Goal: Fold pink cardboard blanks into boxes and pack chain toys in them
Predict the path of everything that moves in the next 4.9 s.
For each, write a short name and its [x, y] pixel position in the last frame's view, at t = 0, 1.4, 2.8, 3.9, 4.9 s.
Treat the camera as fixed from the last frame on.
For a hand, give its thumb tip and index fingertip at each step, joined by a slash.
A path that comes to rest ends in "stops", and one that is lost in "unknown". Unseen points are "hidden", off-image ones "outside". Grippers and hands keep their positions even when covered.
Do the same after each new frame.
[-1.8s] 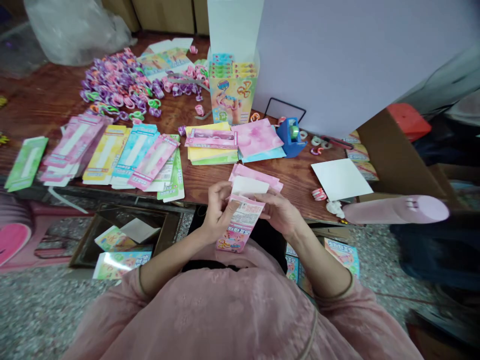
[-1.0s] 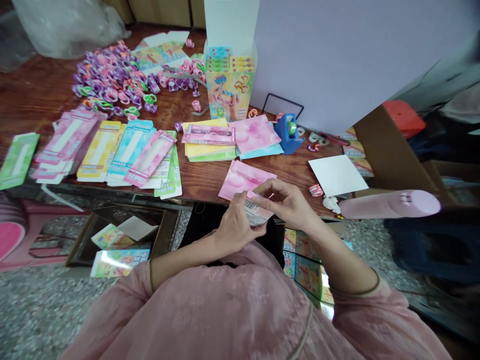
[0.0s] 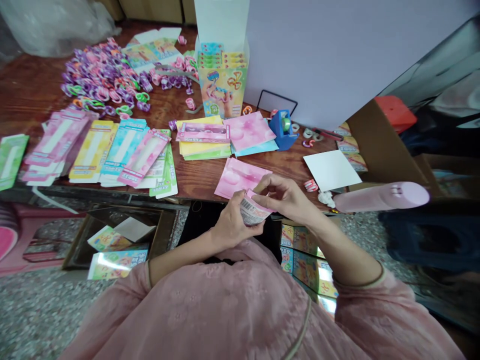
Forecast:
pink cardboard window box: [253, 208] [255, 213] [254, 213] [256, 230] [235, 215]
left hand: [261, 219]/[245, 191] [260, 220]/[258, 188] [260, 238]/[268, 192] [259, 256]/[271, 218] [245, 187]/[240, 185]
right hand: [253, 199]/[258, 197] [256, 202]/[258, 202] [275, 226]/[266, 218] [272, 239]/[268, 235] [255, 191]/[250, 189]

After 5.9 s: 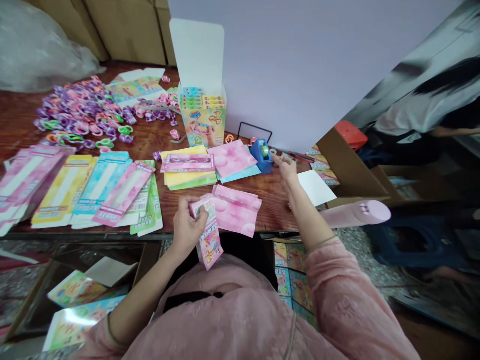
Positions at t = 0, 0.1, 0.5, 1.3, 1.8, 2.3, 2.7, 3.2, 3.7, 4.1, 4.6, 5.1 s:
pink cardboard window box: [209, 232] [209, 229] [212, 224] [215, 221] [218, 240] [196, 205] [193, 189] [195, 158] [185, 161] stops
pink cardboard insert sheet: [237, 211] [237, 211] [237, 211] [237, 211] [237, 211] [237, 211] [237, 211] [237, 211] [230, 212] [225, 212] [225, 213] [214, 214]
left hand: [202, 209]/[197, 203] [203, 207]/[198, 201] [206, 206]/[199, 199] [219, 217]/[218, 215] [215, 218]/[218, 209] [175, 173]/[169, 175] [192, 174]/[197, 175] [188, 172]/[196, 150] [221, 220]/[224, 209] [216, 226]/[220, 220] [215, 224]/[219, 215] [210, 199]/[196, 190]
right hand: [270, 155]/[275, 164] [271, 160]/[276, 169] [269, 165]/[274, 172] [215, 207]/[224, 216] [215, 212]/[227, 222] [212, 228]/[207, 211] [209, 220]/[201, 209] [251, 210]/[247, 201] [241, 201]/[242, 189] [236, 203]/[237, 199] [237, 203]/[238, 201] [240, 201]/[242, 188]

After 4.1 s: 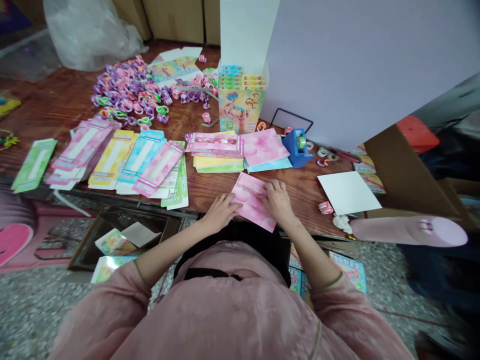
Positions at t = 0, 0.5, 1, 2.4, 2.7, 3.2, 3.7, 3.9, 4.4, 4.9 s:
pink cardboard insert sheet: [253, 200] [253, 201] [254, 203] [249, 216] [245, 210] [230, 201] [208, 205] [193, 207] [226, 202] [231, 197]
pink cardboard window box: [159, 168] [159, 168] [159, 168] [159, 168] [159, 168] [159, 168] [159, 168] [159, 168] [165, 160] [159, 177]
left hand: [238, 213]/[242, 207] [237, 211]/[242, 202] [240, 183]/[225, 174] [253, 190]/[250, 185] [254, 191]/[251, 188] [246, 186]/[242, 188] [245, 191]/[239, 193] [239, 189]/[239, 194] [172, 174]/[157, 152] [158, 172]/[175, 161]
right hand: [261, 193]/[261, 190] [261, 194]/[262, 191] [270, 191]/[273, 178] [248, 206]/[258, 179] [244, 206]/[250, 183] [244, 211]/[243, 188] [248, 211]/[245, 187] [244, 207]/[240, 186] [262, 201]/[256, 179] [262, 202]/[258, 179]

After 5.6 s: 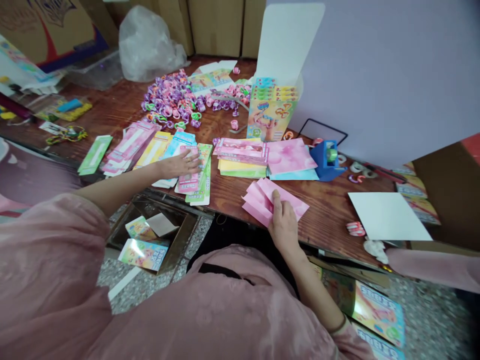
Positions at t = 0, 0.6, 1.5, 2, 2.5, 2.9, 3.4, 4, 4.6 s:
pink cardboard insert sheet: [260, 201] [260, 202] [265, 203] [277, 209] [291, 206] [298, 214] [294, 221] hidden hidden
pink cardboard window box: [188, 175] [190, 166] [233, 181] [242, 195] [252, 203] [257, 210] [254, 214] [279, 207] [257, 213]
blue cardboard box blank: hidden hidden [200, 217] [200, 217] [200, 217] [200, 217] [200, 217] [210, 198] [177, 155]
left hand: [184, 171]/[198, 174] [183, 172]/[198, 163] [228, 194]/[241, 167] [232, 210]/[246, 180] [238, 219]/[251, 189] [244, 225]/[254, 197] [255, 231]/[264, 199] [212, 219]/[205, 195] [189, 165]/[169, 147]
right hand: [278, 215]/[276, 190] [276, 218]/[274, 190] [286, 215]/[277, 184] [297, 210]/[282, 189] [315, 203]/[290, 186] [324, 212]/[299, 191] [301, 222]/[292, 194] [317, 231]/[316, 207] [303, 232]/[293, 211]

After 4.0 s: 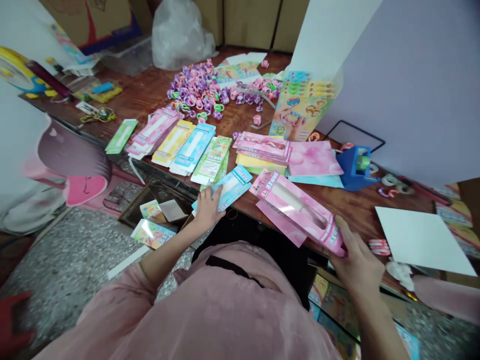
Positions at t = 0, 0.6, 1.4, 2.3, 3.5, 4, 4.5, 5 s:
pink cardboard window box: [296, 209] [274, 212] [277, 209] [290, 221] [287, 233] [276, 236] stops
blue cardboard box blank: [224, 191] [198, 144] [198, 148] stops
red, pink and white chain toy: [379, 247] [379, 247] [379, 247] [379, 247] [379, 247] [379, 247] [373, 242] [306, 212]
left hand: [223, 211]/[220, 187] [208, 156]/[191, 135] [265, 217]/[281, 196] [261, 219]/[273, 194] [263, 237]/[270, 209] [268, 243]/[281, 216] unknown
right hand: [335, 240]/[339, 215] [320, 239]/[315, 215] [313, 228]/[311, 197] [319, 235]/[315, 236] [300, 227]/[299, 233] [298, 237]/[300, 241] [364, 237]/[366, 228] [301, 226]/[305, 207]

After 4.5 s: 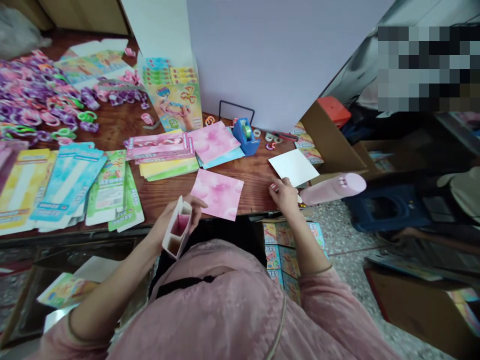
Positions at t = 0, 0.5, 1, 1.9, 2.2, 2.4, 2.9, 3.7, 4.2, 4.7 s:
pink cardboard window box: [205, 230] [204, 231] [208, 237] [165, 222] [157, 221] [159, 219] [194, 239] [176, 221] [171, 222] [182, 225]
red, pink and white chain toy: [275, 187] [212, 197] [206, 201] [202, 193] [211, 182] [212, 180] [208, 200] [210, 195] [210, 193] [219, 193]
right hand: [270, 186]/[269, 179] [217, 209]/[210, 193] [215, 197]/[210, 186] [217, 196]/[215, 189] [227, 189]/[225, 192] [231, 187]/[229, 190] [209, 202]/[208, 190] [231, 178]/[230, 187] [234, 175]/[236, 187] [250, 174]/[250, 186]

